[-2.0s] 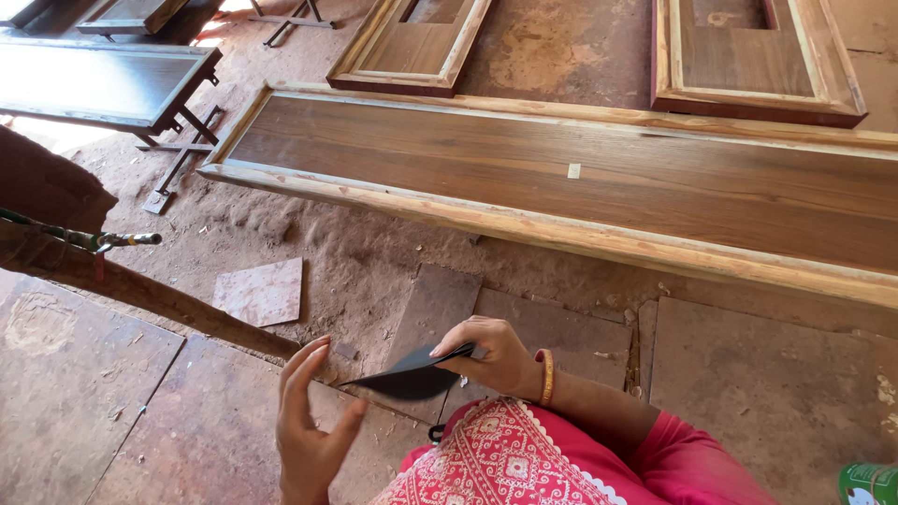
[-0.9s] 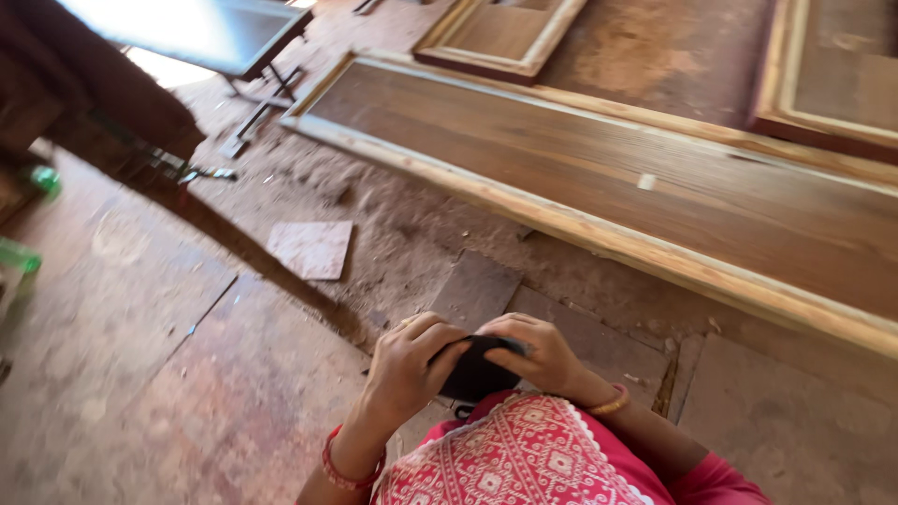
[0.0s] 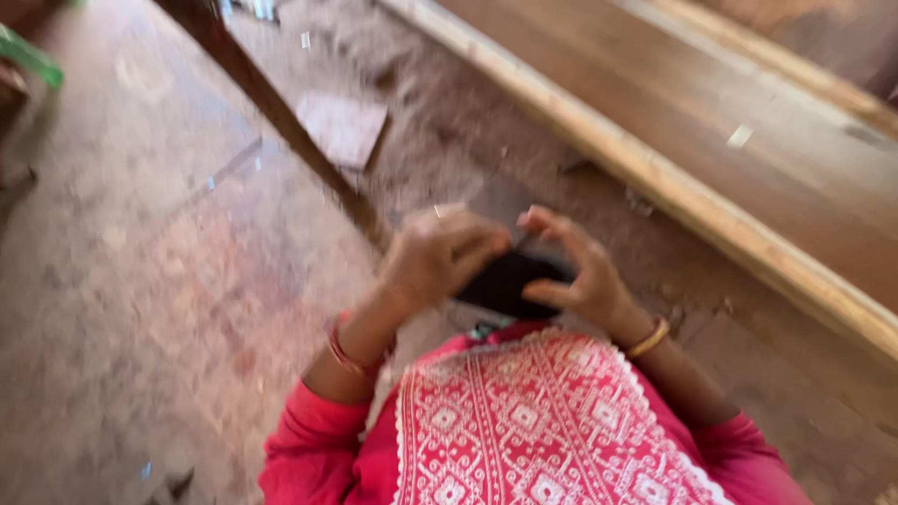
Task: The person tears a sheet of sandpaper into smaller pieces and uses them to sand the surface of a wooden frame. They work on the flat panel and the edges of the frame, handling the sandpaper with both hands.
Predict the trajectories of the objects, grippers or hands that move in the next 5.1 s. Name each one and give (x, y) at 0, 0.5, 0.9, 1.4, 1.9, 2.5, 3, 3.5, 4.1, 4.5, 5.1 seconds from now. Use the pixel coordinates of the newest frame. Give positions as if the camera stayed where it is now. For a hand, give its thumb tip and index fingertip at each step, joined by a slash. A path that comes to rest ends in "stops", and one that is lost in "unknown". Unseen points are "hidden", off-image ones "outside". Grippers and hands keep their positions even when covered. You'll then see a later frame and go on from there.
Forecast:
black sandpaper sheet with grey-green backing: (505, 283) (479, 261) (484, 254) (468, 260) (391, 266) (400, 259) (415, 272) (427, 257) (415, 273) (402, 278) (309, 326)
left hand: (499, 238)/(497, 229) (457, 241)/(459, 226) (483, 273)/(474, 255) (451, 251)/(447, 250) (386, 283)/(368, 255) (392, 256)/(389, 247) (412, 245)/(408, 241) (408, 257)/(409, 244) (406, 279)/(404, 265) (402, 273)/(394, 273) (286, 324)/(283, 328)
right hand: (531, 280)/(537, 214) (514, 261)/(520, 252) (482, 260)/(489, 251) (510, 246)/(500, 220) (430, 251)/(431, 242) (431, 232)/(424, 211) (432, 241)/(425, 216) (435, 234)/(440, 230) (446, 251)/(448, 245) (406, 261)/(399, 254) (304, 303)/(296, 295)

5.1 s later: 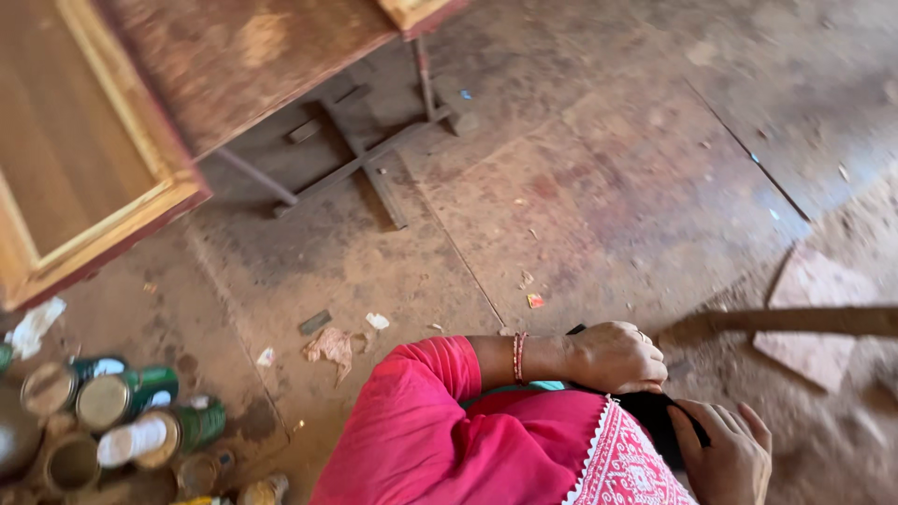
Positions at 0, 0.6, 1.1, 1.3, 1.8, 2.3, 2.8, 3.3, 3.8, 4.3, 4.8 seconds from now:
black sandpaper sheet with grey-green backing: (645, 411) (629, 278) (605, 191) (615, 135) (608, 82) (588, 84) (579, 65) (560, 122) (579, 35) outside (599, 26)
left hand: (658, 395)/(648, 380) (627, 263)/(612, 254) (588, 183)/(574, 187) (555, 150)/(550, 151) (548, 122)/(552, 122) (529, 122)/(533, 121) (464, 110)/(508, 117) (478, 112)/(506, 122) (495, 78)/(497, 59) (499, 63)/(505, 52) (506, 71)/(508, 63)
right hand: (675, 411)/(685, 400) (647, 265)/(647, 255) (628, 183)/(635, 151) (717, 104)/(731, 80) (669, 67)/(689, 36) (635, 40)/(662, 13) (611, 54)/(613, 46) (623, 119)/(625, 101) (651, 87)/(647, 65) (664, 66)/(664, 29) (648, 74)/(653, 53)

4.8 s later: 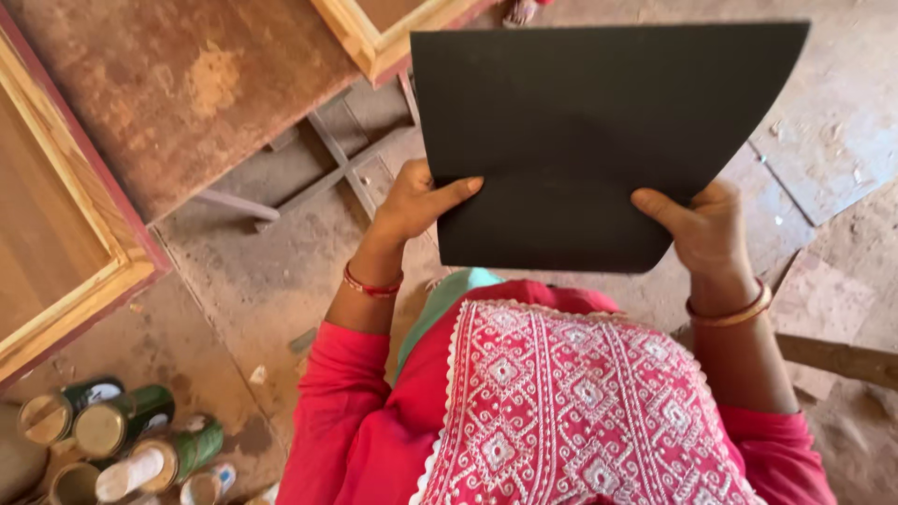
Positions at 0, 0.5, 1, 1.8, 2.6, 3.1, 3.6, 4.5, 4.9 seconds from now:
black sandpaper sheet with grey-green backing: (582, 140) (564, 143) (526, 116) (563, 141) (540, 180) (533, 181) (525, 165) (569, 228) (574, 244)
left hand: (477, 186)/(480, 170) (475, 183)/(472, 158) (363, 127)/(407, 115) (456, 166)/(451, 136) (527, 204)/(502, 129) (519, 199)/(493, 156) (514, 193)/(483, 140) (528, 249)/(525, 182) (537, 249)/(535, 217)
right hand: (636, 197)/(643, 172) (632, 192)/(626, 174) (654, 158)/(654, 147) (633, 180)/(630, 175) (585, 213)/(554, 192) (579, 190)/(580, 176) (595, 165)/(596, 143) (672, 214)/(649, 197) (686, 229)/(654, 207)

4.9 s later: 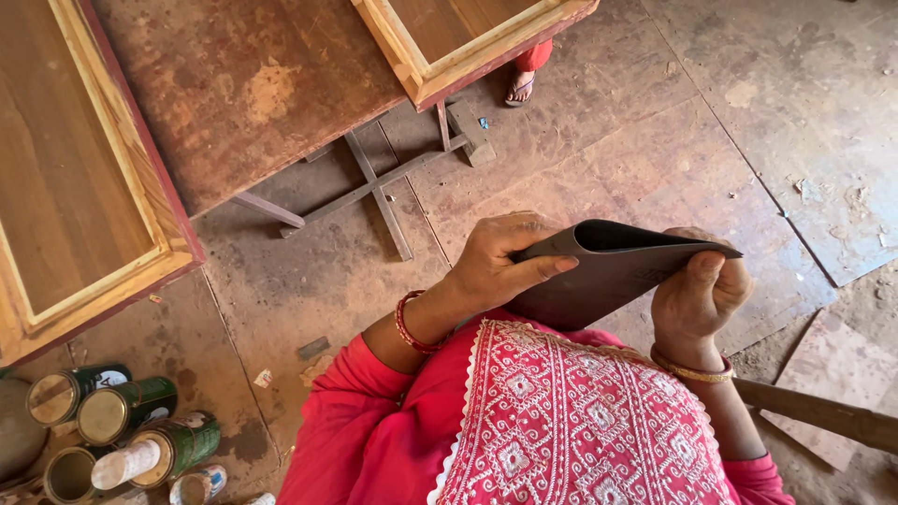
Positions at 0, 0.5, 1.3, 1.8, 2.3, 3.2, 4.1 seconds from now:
black sandpaper sheet with grey-green backing: (603, 271) (592, 253) (494, 214) (501, 207) (502, 217) (550, 170) (586, 149)
left hand: (568, 272)/(568, 241) (554, 247)/(558, 230) (595, 274)/(600, 255) (611, 274)/(615, 251) (624, 268)/(627, 247) (501, 106)/(515, 119) (539, 168)/(550, 149)
right hand: (715, 267)/(683, 243) (689, 237)/(690, 217) (608, 274)/(621, 267) (623, 278)/(628, 261) (624, 257)/(639, 248) (635, 157)/(617, 145) (683, 76)/(664, 90)

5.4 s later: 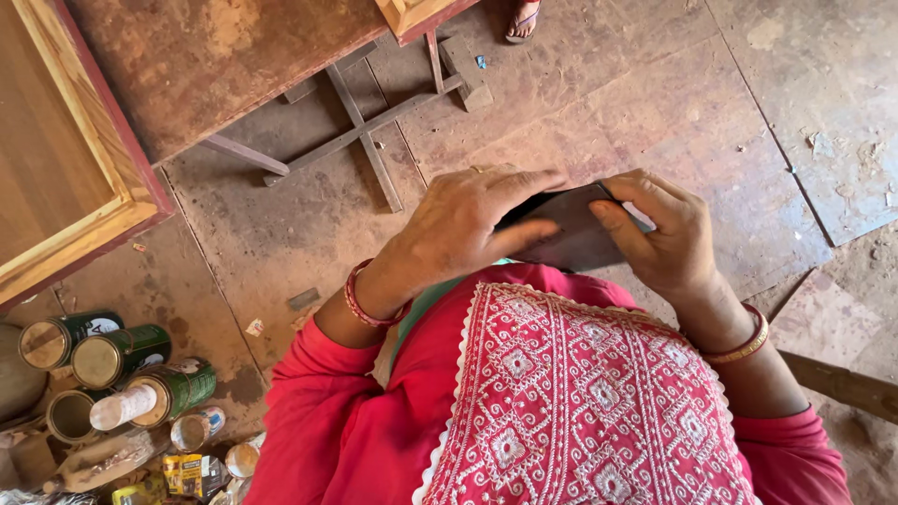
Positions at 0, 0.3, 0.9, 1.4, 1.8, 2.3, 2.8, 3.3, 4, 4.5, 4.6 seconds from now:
black sandpaper sheet with grey-green backing: (568, 227) (564, 236) (572, 225) (603, 223) (555, 184) (547, 254) (553, 255) (554, 248) (548, 249) (509, 236) (511, 238)
left hand: (556, 239)/(563, 173) (554, 230)/(541, 203) (538, 261)/(550, 178) (553, 224)/(556, 196) (547, 200)/(558, 174) (550, 249)/(551, 239) (562, 258)/(556, 246) (569, 249)/(561, 236) (562, 257)/(550, 236) (457, 248)/(470, 176) (463, 246)/(475, 195)
right hand: (598, 203)/(602, 189) (589, 214)/(588, 193) (639, 196)/(639, 201) (720, 212)/(701, 223) (676, 185)/(746, 132) (573, 248)/(579, 242) (574, 250)/(579, 250) (578, 237)/(584, 218) (586, 240)/(593, 233) (636, 250)/(647, 258) (638, 250)/(648, 258)

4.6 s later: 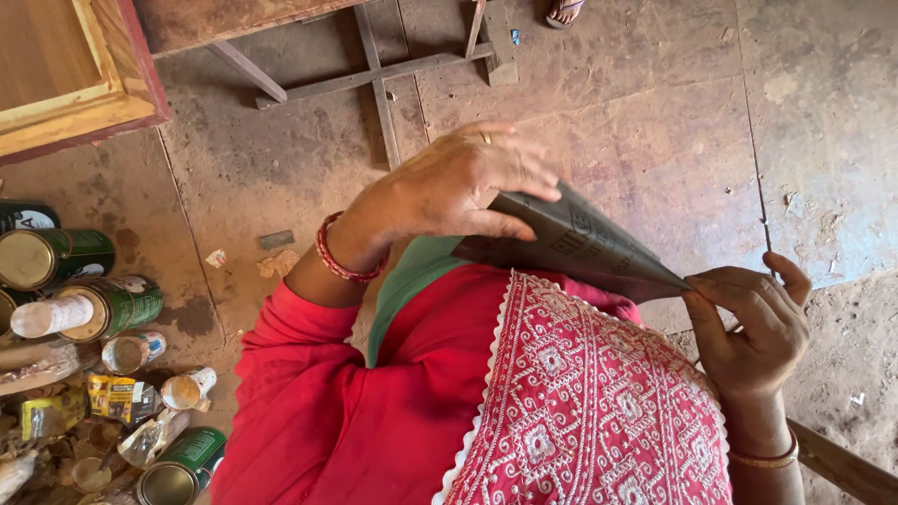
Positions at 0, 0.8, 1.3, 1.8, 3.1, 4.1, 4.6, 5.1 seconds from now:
black sandpaper sheet with grey-green backing: (568, 244) (486, 119) (326, 60) outside outside outside outside outside
left hand: (527, 243)/(552, 193) (481, 91)/(480, 70) outside outside outside outside outside outside
right hand: (687, 284)/(695, 294) (573, 143)/(588, 138) (385, 70)/(397, 68) outside outside outside outside outside

